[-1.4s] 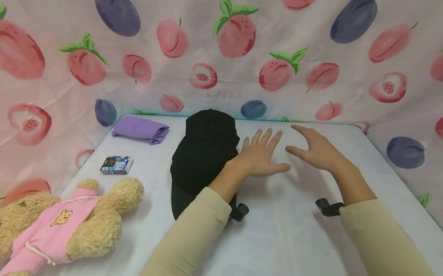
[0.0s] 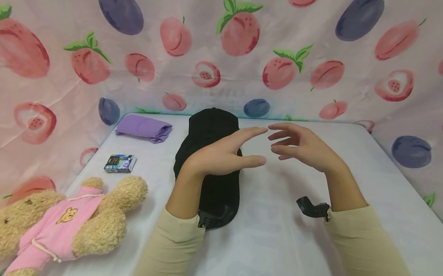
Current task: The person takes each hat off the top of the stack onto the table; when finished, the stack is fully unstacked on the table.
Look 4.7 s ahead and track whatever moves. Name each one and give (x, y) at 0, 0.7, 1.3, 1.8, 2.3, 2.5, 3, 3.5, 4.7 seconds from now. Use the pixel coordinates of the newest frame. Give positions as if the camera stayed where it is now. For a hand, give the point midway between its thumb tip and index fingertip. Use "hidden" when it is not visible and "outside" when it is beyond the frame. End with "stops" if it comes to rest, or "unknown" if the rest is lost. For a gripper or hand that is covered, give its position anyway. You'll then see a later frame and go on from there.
plain black baseball cap: (209, 176) (209, 176) (209, 176) (209, 176) (212, 173) (213, 173) (212, 173) (210, 170) (214, 161)
left hand: (267, 145) (231, 135) (204, 138) (195, 151) (192, 160) (193, 161) (193, 161) (192, 160) (193, 149)
right hand: (270, 139) (255, 144) (243, 144) (238, 150) (237, 156) (236, 157) (234, 156) (235, 154) (237, 144)

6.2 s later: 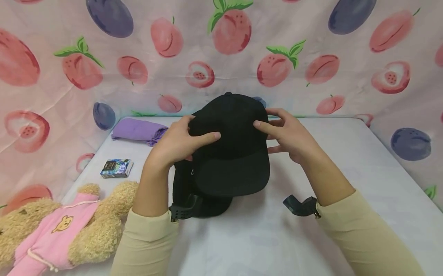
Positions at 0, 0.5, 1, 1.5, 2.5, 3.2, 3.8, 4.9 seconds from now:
plain black baseball cap: (230, 141) (244, 129) (258, 125) (273, 123) (296, 130) (296, 133) (301, 135) (308, 144)
left hand: (209, 126) (225, 118) (239, 112) (253, 112) (275, 117) (276, 119) (280, 123) (287, 135)
right hand: (260, 116) (274, 105) (288, 101) (302, 101) (322, 108) (322, 110) (325, 113) (331, 121)

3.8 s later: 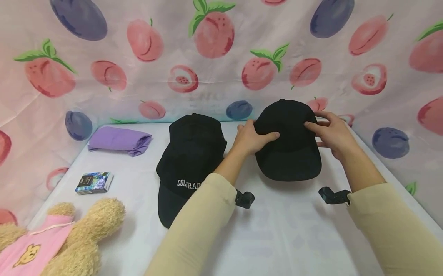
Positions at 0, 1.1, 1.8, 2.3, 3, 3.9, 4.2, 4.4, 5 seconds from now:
plain black baseball cap: (287, 139) (295, 147) (298, 148) (296, 148) (298, 149) (303, 147) (303, 147) (304, 146) (306, 145)
left hand: (266, 127) (274, 138) (275, 138) (275, 139) (275, 141) (276, 146) (278, 150) (277, 153) (275, 160)
right hand: (310, 115) (316, 123) (313, 131) (309, 137) (310, 140) (318, 138) (319, 138) stops

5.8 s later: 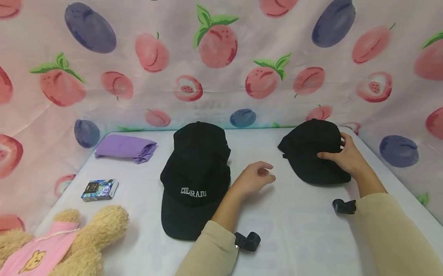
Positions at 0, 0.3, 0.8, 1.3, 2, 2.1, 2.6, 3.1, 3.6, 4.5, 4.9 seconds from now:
plain black baseball cap: (314, 150) (315, 150) (318, 149) (321, 148) (325, 146) (325, 146) (329, 143) (331, 142) (333, 141) stops
left hand: (274, 172) (273, 172) (271, 173) (269, 173) (268, 177) (268, 178) (265, 179) (260, 178) (257, 173) (247, 168) (244, 168)

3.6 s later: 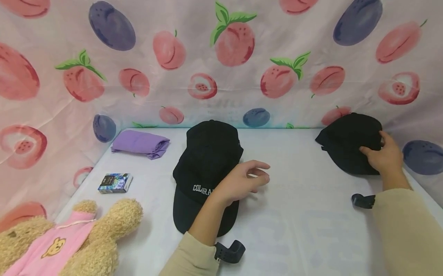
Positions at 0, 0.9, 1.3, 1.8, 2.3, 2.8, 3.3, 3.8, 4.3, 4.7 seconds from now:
left hand: (271, 174) (260, 169) (258, 168) (251, 164) (244, 165) (234, 164) (216, 156) (208, 157) (201, 155) (198, 157)
right hand: (375, 139) (366, 127) (352, 128) (335, 129) (320, 131) (304, 133) (292, 135) (285, 135) (278, 138) (273, 141)

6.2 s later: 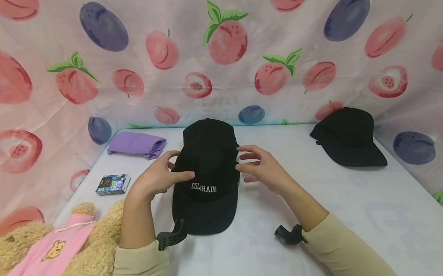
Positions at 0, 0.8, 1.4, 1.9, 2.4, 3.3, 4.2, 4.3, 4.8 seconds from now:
black COLORADO baseball cap: (205, 182) (206, 182) (208, 182) (208, 178) (211, 175) (218, 168) (226, 164) stops
left hand: (189, 163) (190, 165) (193, 165) (192, 164) (191, 160) (192, 158) (198, 154) stops
right hand: (238, 157) (231, 166) (230, 168) (232, 166) (234, 162) (242, 154) (250, 147) stops

